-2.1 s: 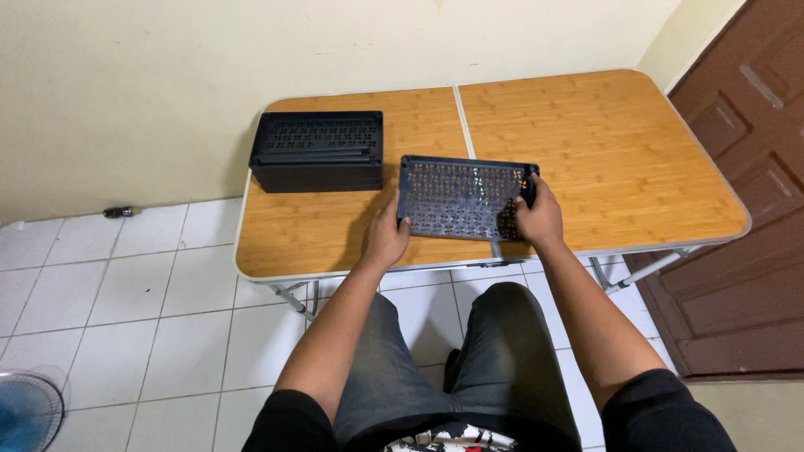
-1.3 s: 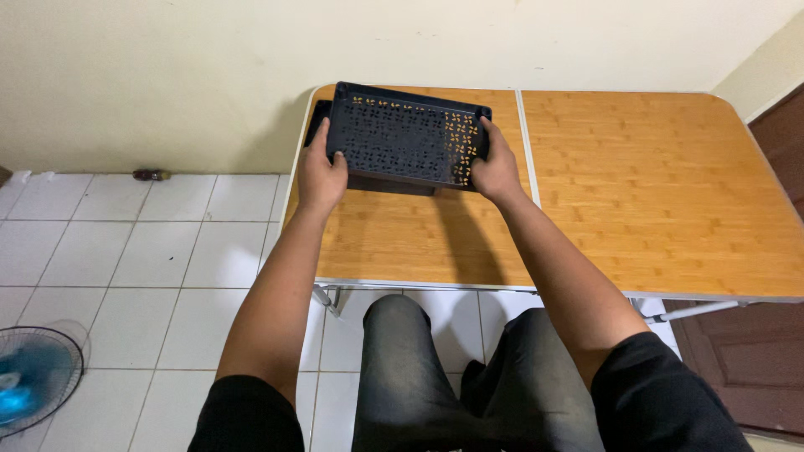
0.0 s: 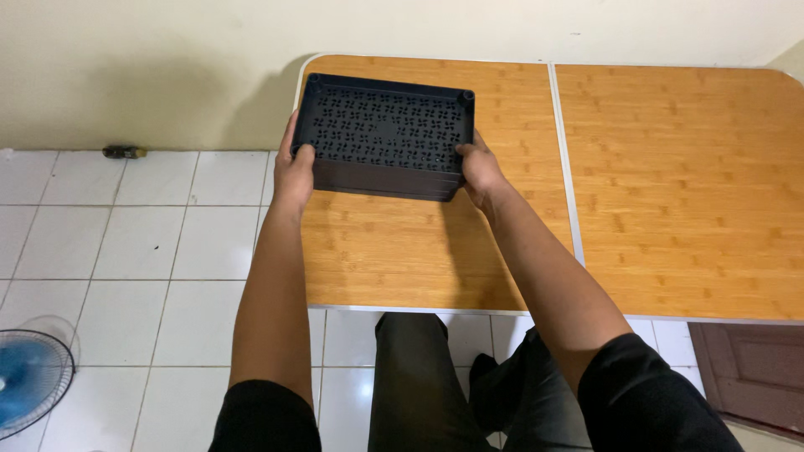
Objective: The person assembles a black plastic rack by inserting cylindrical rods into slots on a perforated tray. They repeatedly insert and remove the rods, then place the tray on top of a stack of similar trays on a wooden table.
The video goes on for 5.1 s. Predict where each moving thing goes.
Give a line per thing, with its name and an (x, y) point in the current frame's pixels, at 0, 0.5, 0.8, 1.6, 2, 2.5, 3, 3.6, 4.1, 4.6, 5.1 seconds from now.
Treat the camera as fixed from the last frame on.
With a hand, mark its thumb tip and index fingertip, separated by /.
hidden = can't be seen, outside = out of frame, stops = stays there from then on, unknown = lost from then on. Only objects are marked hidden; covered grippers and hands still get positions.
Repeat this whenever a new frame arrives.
black perforated tray: (386, 126) (388, 128) (388, 130) (386, 134) (390, 137) (429, 131) (567, 155) (598, 219) (563, 227) (552, 228) (554, 231)
left hand: (306, 149)/(296, 109) (312, 155)/(297, 117) (315, 157)/(300, 118) (307, 160)/(294, 126) (312, 157)/(299, 125) (345, 163)/(319, 123) (470, 186)/(447, 137) (521, 251)/(505, 211) (496, 256)/(482, 222) (496, 256)/(479, 225) (495, 254)/(479, 219)
right hand: (461, 147)/(456, 122) (464, 144)/(459, 118) (463, 146)/(457, 118) (463, 155)/(475, 114) (468, 157)/(479, 120) (516, 146)/(520, 107) (659, 166)/(671, 144) (685, 243)/(688, 206) (638, 248)/(645, 218) (622, 245)/(630, 219) (628, 255)/(634, 223)

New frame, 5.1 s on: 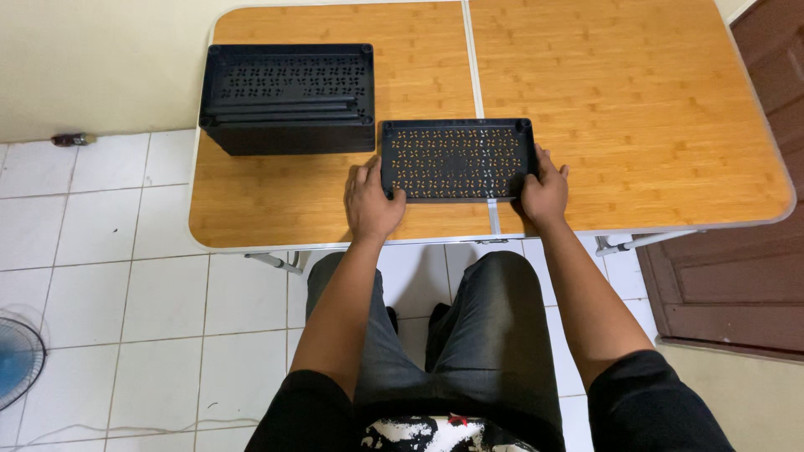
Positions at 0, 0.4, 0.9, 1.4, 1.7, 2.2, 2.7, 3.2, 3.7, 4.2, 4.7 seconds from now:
left hand: (398, 187)/(377, 154) (398, 191)/(378, 150) (398, 191)/(378, 151) (397, 192)/(375, 151) (396, 192)/(375, 151) (396, 190)/(377, 149) (392, 184)/(375, 147) (387, 182)/(379, 150) (255, 124)/(256, 111) (210, 114)/(211, 98) (211, 118)/(219, 101)
right hand: (533, 177)/(537, 145) (531, 176)/(538, 144) (534, 176)/(537, 144) (533, 177)/(537, 146) (532, 178)/(537, 148) (528, 176)/(536, 144) (521, 177)/(535, 142) (531, 163)/(544, 139) (434, 104)/(444, 71) (311, 86)/(306, 52) (307, 103)/(296, 89)

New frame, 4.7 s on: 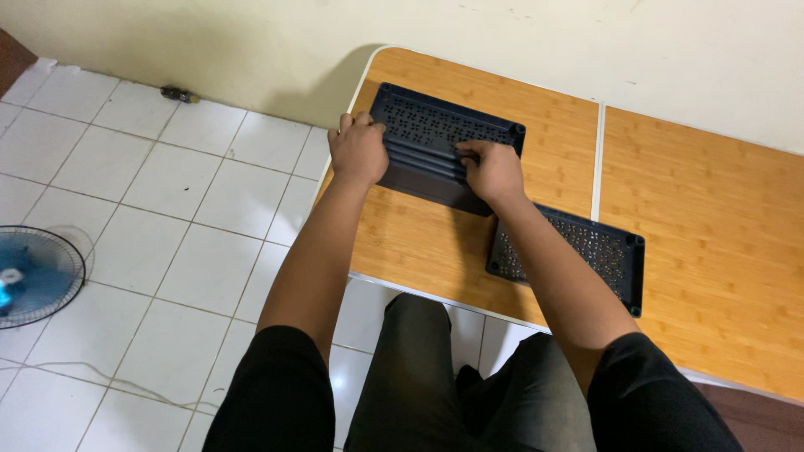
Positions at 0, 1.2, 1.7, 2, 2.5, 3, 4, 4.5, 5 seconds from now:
black cylindrical rod: (425, 148) (560, 139) (601, 188) (578, 202) (533, 214) (524, 222) (518, 235) (523, 231) (525, 231)
left hand: (373, 143)/(384, 130) (580, 173)/(574, 156) (623, 228)/(621, 209) (589, 240)/(589, 220) (537, 242)/(539, 225) (535, 249)/(538, 231) (543, 261)/(544, 245) (553, 245)/(531, 254) (557, 244)/(529, 253)
right hand: (466, 161)/(460, 145) (582, 204)/(596, 189) (585, 253)/(601, 234) (561, 259)/(565, 242) (522, 260)/(523, 241) (513, 260)/(511, 248) (515, 273)/(513, 274) (515, 271)/(514, 265) (510, 270)/(512, 265)

